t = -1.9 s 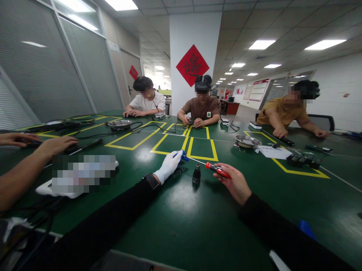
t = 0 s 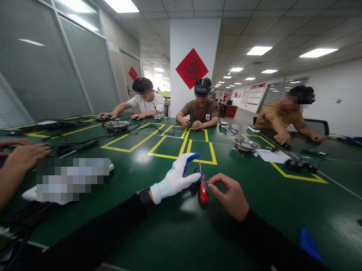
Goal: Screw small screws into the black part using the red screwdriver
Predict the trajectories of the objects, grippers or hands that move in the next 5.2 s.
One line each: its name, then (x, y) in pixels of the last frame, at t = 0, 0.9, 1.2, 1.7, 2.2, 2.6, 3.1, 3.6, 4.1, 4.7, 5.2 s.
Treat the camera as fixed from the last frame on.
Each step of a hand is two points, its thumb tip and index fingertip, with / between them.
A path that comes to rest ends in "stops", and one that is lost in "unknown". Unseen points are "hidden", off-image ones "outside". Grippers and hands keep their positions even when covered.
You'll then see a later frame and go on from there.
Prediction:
red and black screwdriver: (203, 190) (203, 190) (203, 190) (203, 190) (203, 190) (222, 181) (269, 141) (270, 153) (254, 148) (257, 136) (256, 136)
black plastic part: (195, 183) (198, 182) (198, 182) (200, 183) (202, 181) (199, 182) (200, 178) (202, 176) stops
left hand: (198, 175)/(196, 162) (203, 191)/(207, 174) (202, 192)/(207, 175) (202, 193)/(206, 172) (205, 189)/(209, 173) (205, 192)/(206, 169) (204, 186)/(207, 168) (205, 186)/(205, 166) (206, 183)/(207, 168) stops
right hand: (212, 185)/(211, 187) (207, 185)/(204, 187) (205, 188)/(202, 190) (211, 181)/(208, 180) (214, 187)/(209, 190) (217, 179)/(212, 177) (236, 167)/(235, 163) (229, 177)/(227, 173) (225, 177)/(222, 173) (222, 173)/(226, 166) (228, 170)/(228, 172)

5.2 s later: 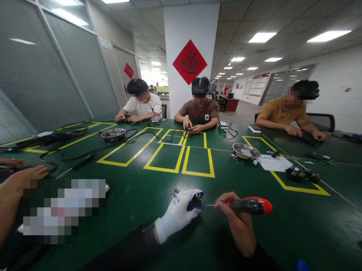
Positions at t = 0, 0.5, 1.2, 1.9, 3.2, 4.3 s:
red and black screwdriver: (245, 205) (242, 203) (237, 202) (238, 214) (242, 221) (236, 214)
right hand: (222, 202)/(221, 204) (223, 199)/(222, 201) (223, 207)/(223, 201) (223, 215)/(218, 202) (220, 217)/(225, 209) (219, 214)/(218, 201)

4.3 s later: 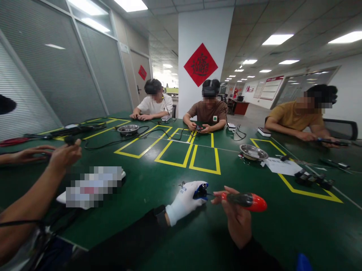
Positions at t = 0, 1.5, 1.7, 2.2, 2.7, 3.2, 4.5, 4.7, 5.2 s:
right hand: (224, 201)/(224, 190) (229, 191)/(230, 186) (228, 193)/(228, 185) (226, 194)/(226, 188) (226, 195)/(226, 194) (227, 194)/(227, 191) (228, 195)/(228, 190) (227, 195)/(226, 187) (224, 198)/(220, 188)

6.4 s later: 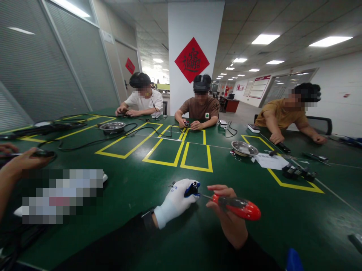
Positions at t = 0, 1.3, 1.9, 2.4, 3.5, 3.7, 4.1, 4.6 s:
red and black screwdriver: (233, 205) (236, 195) (234, 196) (231, 209) (254, 198) (237, 191) (230, 192) (226, 192)
black plastic part: (192, 190) (192, 189) (191, 189) (191, 190) (192, 189) (192, 190) (192, 191) (165, 161)
left hand: (197, 195)/(199, 186) (197, 196)/(198, 185) (197, 194)/(198, 186) (196, 195)/(197, 186) (198, 198)/(199, 180) (197, 200)/(197, 178) (199, 200)/(197, 188) (170, 163)/(168, 159)
right hand: (213, 201)/(217, 197) (216, 196)/(216, 189) (217, 197)/(217, 189) (210, 205)/(216, 195) (238, 189)/(237, 194) (233, 182)/(229, 192) (226, 183)/(223, 191) (221, 185)/(220, 192)

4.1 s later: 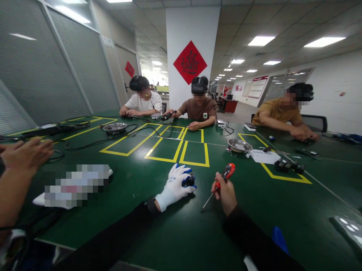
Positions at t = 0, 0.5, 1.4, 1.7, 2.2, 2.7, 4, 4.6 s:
red and black screwdriver: (222, 180) (218, 180) (213, 179) (213, 178) (213, 178) (211, 175) (225, 174) (217, 178)
black plastic part: (189, 181) (163, 155) (144, 149) (145, 150) (145, 151) (145, 145) (191, 186) (183, 190)
left hand: (195, 189)/(194, 179) (169, 157)/(167, 154) (146, 153)/(147, 148) (147, 153)/(149, 150) (145, 152)/(148, 149) (149, 149)/(147, 142) (195, 187)/(194, 175) (183, 173)/(181, 160)
right hand: (218, 172)/(216, 180) (214, 174)/(213, 181) (208, 173)/(209, 182) (208, 173)/(208, 182) (208, 174)/(208, 182) (207, 172)/(207, 179) (220, 170)/(221, 170) (212, 173)/(210, 172)

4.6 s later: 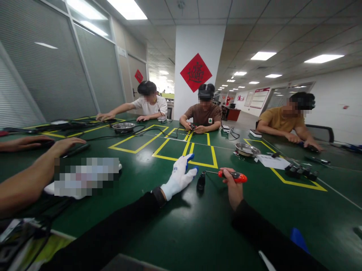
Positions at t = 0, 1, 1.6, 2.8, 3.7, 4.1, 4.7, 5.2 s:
red and black screwdriver: (230, 175) (217, 174) (216, 175) (229, 170) (211, 188) stops
left hand: (195, 170)/(192, 157) (188, 173)/(182, 157) (187, 172)/(182, 158) (191, 167)/(191, 170) (205, 179)/(203, 187) (206, 184)/(202, 191) (176, 156)/(179, 157) (181, 161)/(184, 166)
right hand: (224, 171)/(222, 170) (218, 173)/(218, 171) (217, 174)/(217, 171) (231, 169)/(230, 167) (210, 184)/(207, 183) (208, 188)/(207, 187) stops

